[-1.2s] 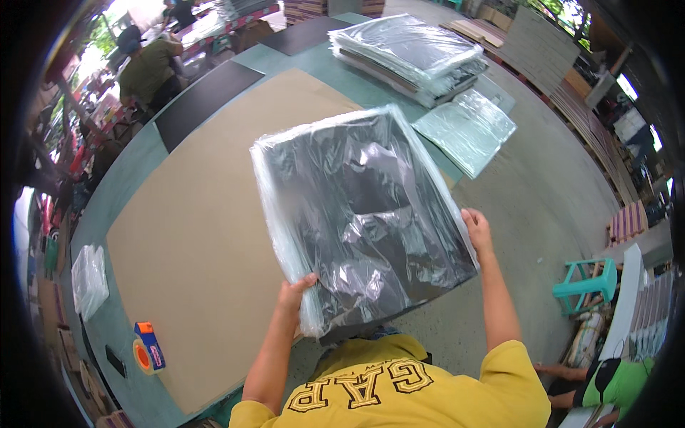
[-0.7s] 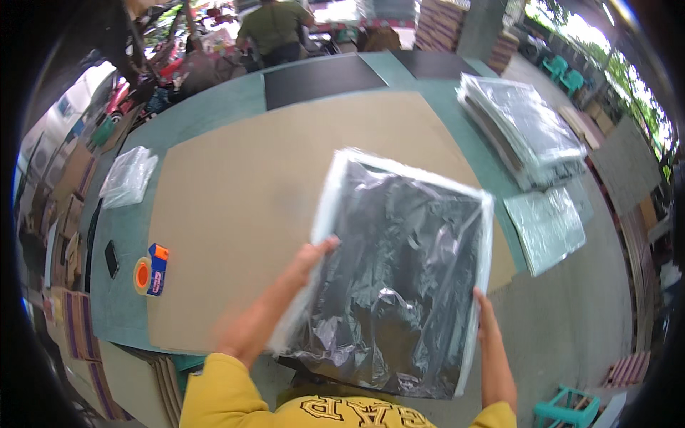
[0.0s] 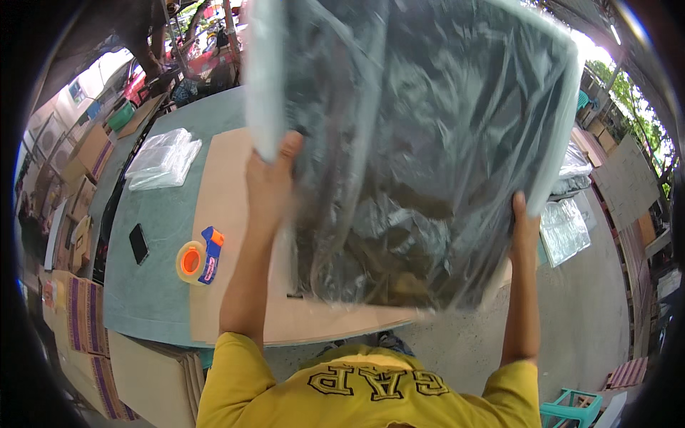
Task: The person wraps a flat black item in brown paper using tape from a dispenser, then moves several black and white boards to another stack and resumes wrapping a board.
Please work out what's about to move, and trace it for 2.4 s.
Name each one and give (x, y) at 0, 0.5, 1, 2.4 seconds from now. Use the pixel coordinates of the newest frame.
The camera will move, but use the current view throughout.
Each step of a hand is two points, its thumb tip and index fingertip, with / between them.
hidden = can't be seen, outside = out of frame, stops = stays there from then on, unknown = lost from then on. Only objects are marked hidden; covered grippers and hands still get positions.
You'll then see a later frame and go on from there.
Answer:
black board in clear plastic bag: (407, 144) (346, 152) (375, 157) (342, 197)
left hand: (300, 133)/(281, 135) (124, 102)/(147, 85) (144, 122)/(172, 106) (276, 229)/(273, 237)
right hand: (518, 195)/(522, 192) (537, 91)/(510, 80) (538, 107)/(517, 94) (417, 225)/(426, 242)

